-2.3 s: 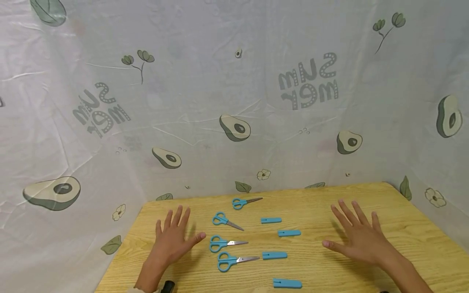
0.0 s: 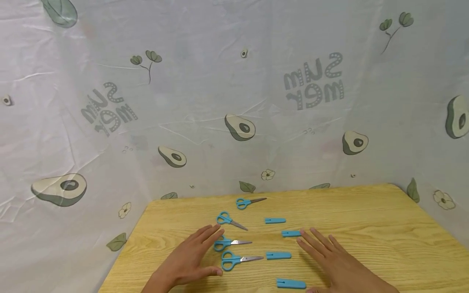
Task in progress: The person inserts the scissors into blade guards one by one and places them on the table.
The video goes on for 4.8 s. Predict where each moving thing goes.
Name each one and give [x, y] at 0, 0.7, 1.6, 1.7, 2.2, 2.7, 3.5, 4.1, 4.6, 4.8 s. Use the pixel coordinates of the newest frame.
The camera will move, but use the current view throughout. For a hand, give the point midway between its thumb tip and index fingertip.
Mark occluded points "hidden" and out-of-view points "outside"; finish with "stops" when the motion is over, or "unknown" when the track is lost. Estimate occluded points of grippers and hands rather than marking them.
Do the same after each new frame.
left hand: [227, 249] [234, 253] [235, 249] [235, 249] [238, 252] [244, 258] [242, 261] [242, 263] stops
right hand: [304, 262] [300, 273] [298, 276] [297, 277] [294, 281] [292, 284] stops

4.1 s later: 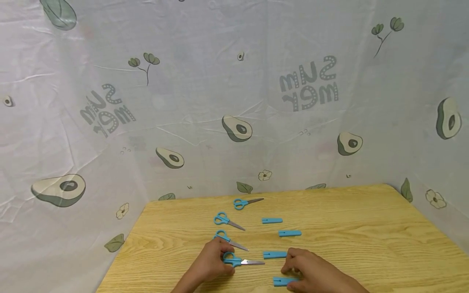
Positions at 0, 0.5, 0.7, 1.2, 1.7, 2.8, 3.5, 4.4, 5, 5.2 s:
blue-handled scissors: [240, 262] [240, 263] [240, 261] [237, 258] [236, 257] [235, 251] [236, 251] [238, 233] [239, 220] [239, 216]
blue blade guard: [287, 282] [288, 281] [288, 280] [288, 275] [288, 275] [289, 271] [290, 262] [290, 237] [290, 223] [289, 221]
left hand: [239, 263] [239, 265] [240, 265] [238, 259] [237, 258] [237, 255] [238, 249] [241, 231] [241, 217] [241, 213]
right hand: [288, 282] [289, 284] [290, 284] [288, 278] [289, 278] [289, 274] [291, 263] [296, 235] [295, 222] [294, 219]

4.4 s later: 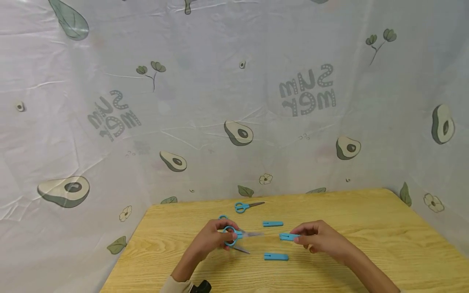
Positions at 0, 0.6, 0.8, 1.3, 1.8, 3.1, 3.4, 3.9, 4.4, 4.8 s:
blue-handled scissors: [240, 234] [241, 221] [241, 217] [242, 210] [242, 213] [246, 216] [247, 216] [249, 217] [252, 218] [253, 218]
blue blade guard: [291, 238] [291, 225] [289, 222] [287, 219] [289, 219] [282, 217] [282, 217] [280, 218] stops
left hand: [242, 232] [243, 219] [243, 215] [243, 209] [243, 211] [246, 213] [246, 213] [249, 214] [252, 214] [253, 214]
right hand: [296, 236] [296, 223] [294, 220] [293, 219] [294, 219] [288, 216] [288, 216] [286, 217] stops

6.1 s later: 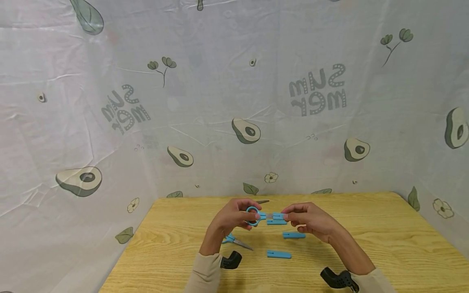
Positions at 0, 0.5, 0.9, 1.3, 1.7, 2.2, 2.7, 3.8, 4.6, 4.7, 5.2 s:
blue-handled scissors: [263, 216] [264, 217] [263, 217] [263, 217] [263, 217] [264, 218] [265, 218] [266, 218] [266, 220] [265, 222] [267, 230]
blue blade guard: [282, 216] [282, 217] [281, 217] [280, 218] [279, 218] [278, 218] [279, 218] [276, 219] [275, 221] [276, 223] [277, 231]
left hand: [265, 213] [265, 214] [265, 214] [265, 214] [265, 214] [265, 215] [267, 215] [268, 216] [268, 218] [268, 220] [271, 228]
right hand: [288, 215] [288, 215] [286, 215] [285, 217] [284, 217] [282, 217] [283, 216] [281, 218] [281, 220] [281, 221] [284, 230]

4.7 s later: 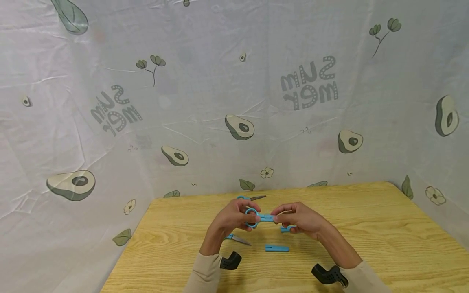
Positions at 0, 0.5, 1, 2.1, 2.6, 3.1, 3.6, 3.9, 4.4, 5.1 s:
blue-handled scissors: [262, 217] [263, 225] [265, 236] [263, 253] [262, 256] [265, 262] stops
blue blade guard: [272, 218] [274, 226] [276, 238] [276, 253] [275, 256] [278, 262] stops
left hand: [264, 216] [267, 223] [267, 234] [264, 253] [262, 256] [264, 259] [261, 255] [260, 253] [247, 238] [230, 222]
right hand: [277, 216] [280, 225] [284, 235] [286, 251] [286, 255] [290, 260] [289, 260] [288, 260] [293, 251] [296, 237]

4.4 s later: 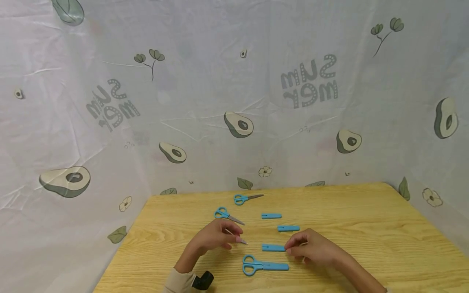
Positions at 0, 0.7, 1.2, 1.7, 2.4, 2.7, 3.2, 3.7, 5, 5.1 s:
left hand: [245, 236] [228, 221] [229, 219] [229, 222] [233, 225] [234, 227] [232, 230] [230, 234] [228, 228] [228, 229]
right hand: [291, 250] [294, 237] [295, 232] [291, 234] [282, 238] [281, 241] [278, 246] [279, 249] [284, 242] [285, 241]

